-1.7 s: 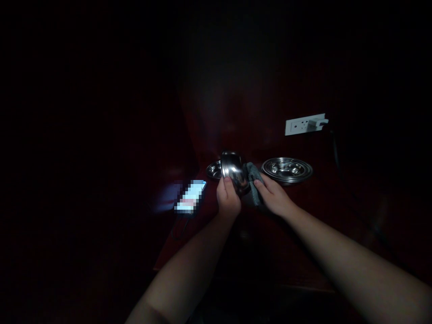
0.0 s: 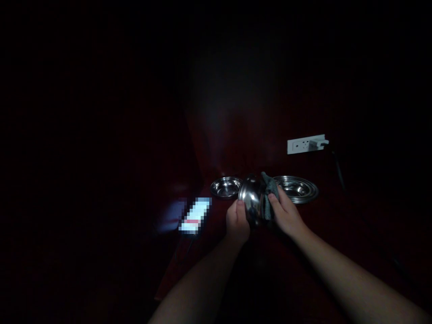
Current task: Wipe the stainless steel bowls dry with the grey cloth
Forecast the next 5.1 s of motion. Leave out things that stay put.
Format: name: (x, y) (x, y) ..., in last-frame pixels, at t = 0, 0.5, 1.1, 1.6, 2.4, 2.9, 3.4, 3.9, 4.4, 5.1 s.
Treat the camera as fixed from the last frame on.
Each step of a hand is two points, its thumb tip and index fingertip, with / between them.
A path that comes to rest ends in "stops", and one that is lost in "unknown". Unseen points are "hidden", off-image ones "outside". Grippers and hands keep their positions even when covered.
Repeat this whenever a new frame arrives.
stainless steel bowl: (252, 200) (254, 202) (247, 195) (243, 188) (263, 190) (265, 199) (263, 196) (265, 194) (271, 192) (273, 189)
grey cloth: (269, 193) (273, 192) (266, 201) (263, 199) (273, 188) (282, 185) (275, 202) (282, 192) (288, 189) (288, 187)
left hand: (240, 200)/(251, 209) (240, 203)/(251, 216) (235, 202)/(247, 206) (246, 203)/(253, 199) (261, 209)/(267, 216) (251, 210)/(255, 225) (256, 212)/(265, 216) (258, 211)/(264, 217) (265, 213)/(273, 211) (271, 219)/(276, 216)
right hand: (270, 194)/(265, 180) (273, 192)/(267, 184) (268, 194)/(261, 190) (267, 193)/(260, 189) (272, 199)/(276, 174) (285, 186)/(276, 178) (278, 186)/(267, 185) (282, 185)/(272, 185) (288, 185)/(279, 184) (287, 185)/(278, 184)

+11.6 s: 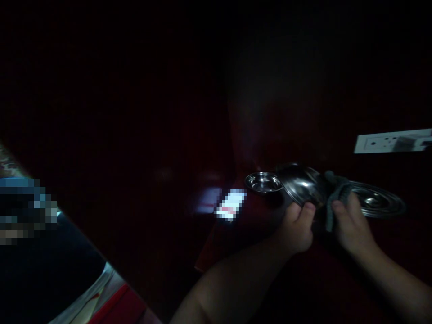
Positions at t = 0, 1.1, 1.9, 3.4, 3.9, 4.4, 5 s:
stainless steel bowl: (302, 186) (312, 198) (319, 202) (323, 184) (344, 189) (346, 194) (302, 191)
grey cloth: (335, 194) (352, 194) (352, 190) hidden hidden (391, 183) (316, 195)
left hand: (313, 201)/(319, 199) (277, 187)/(291, 192) (293, 196)/(301, 215) (313, 203)/(331, 206) (319, 208)/(329, 222) (333, 221)/(336, 234) (292, 191)/(308, 193)
right hand: (331, 199)/(332, 183) (340, 200)/(352, 178) (344, 197)/(343, 193) unknown

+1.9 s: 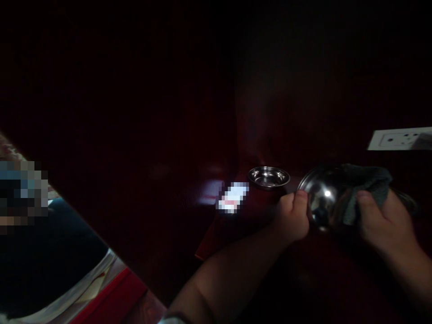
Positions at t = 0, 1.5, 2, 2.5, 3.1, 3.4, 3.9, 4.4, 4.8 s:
stainless steel bowl: (327, 198) (334, 180) (356, 186) (357, 191) (309, 187) (308, 184) (317, 186) (319, 187) (311, 188)
grey cloth: (363, 187) hidden hidden (409, 182) (324, 191) (332, 185) (355, 183) (362, 184) (349, 185)
left hand: (300, 191)/(305, 211) (321, 199)/(339, 203) (326, 204)/(335, 219) (340, 218)/(341, 231) (298, 186)/(315, 189) (281, 178)/(306, 174) (285, 179)/(313, 177) (286, 180)/(313, 178) (278, 178)/(298, 174)

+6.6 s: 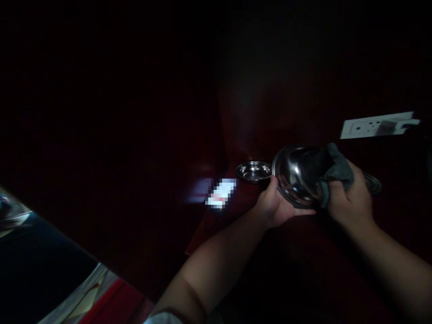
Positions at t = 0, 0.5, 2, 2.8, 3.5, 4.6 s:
stainless steel bowl: (302, 176) (301, 178) (290, 172) (290, 175) (291, 172) (286, 174)
grey cloth: (335, 171) (329, 174) (308, 177) stops
left hand: (273, 175)/(303, 176) (278, 175)/(307, 177) (278, 176)/(303, 175) (278, 176)/(301, 172) (282, 180)/(302, 178) (267, 175)/(289, 170)
right hand: (332, 178)/(338, 155) (324, 183)/(331, 158) (292, 194)/(311, 159) (307, 185)/(310, 161) (296, 192)/(309, 161) (296, 193)/(310, 163)

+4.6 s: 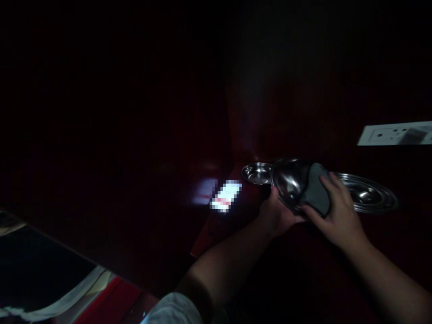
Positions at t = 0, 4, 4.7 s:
stainless steel bowl: (294, 185) (331, 213) (340, 197)
grey cloth: (316, 190) (389, 215) (379, 218)
stack of steel bowls: (365, 193) (354, 173) (349, 179)
left hand: (274, 185)/(298, 181) (325, 238)/(314, 230) (343, 215)/(310, 179)
right hand: (303, 205)/(322, 176) (386, 178)/(384, 178) (377, 185)/(381, 187)

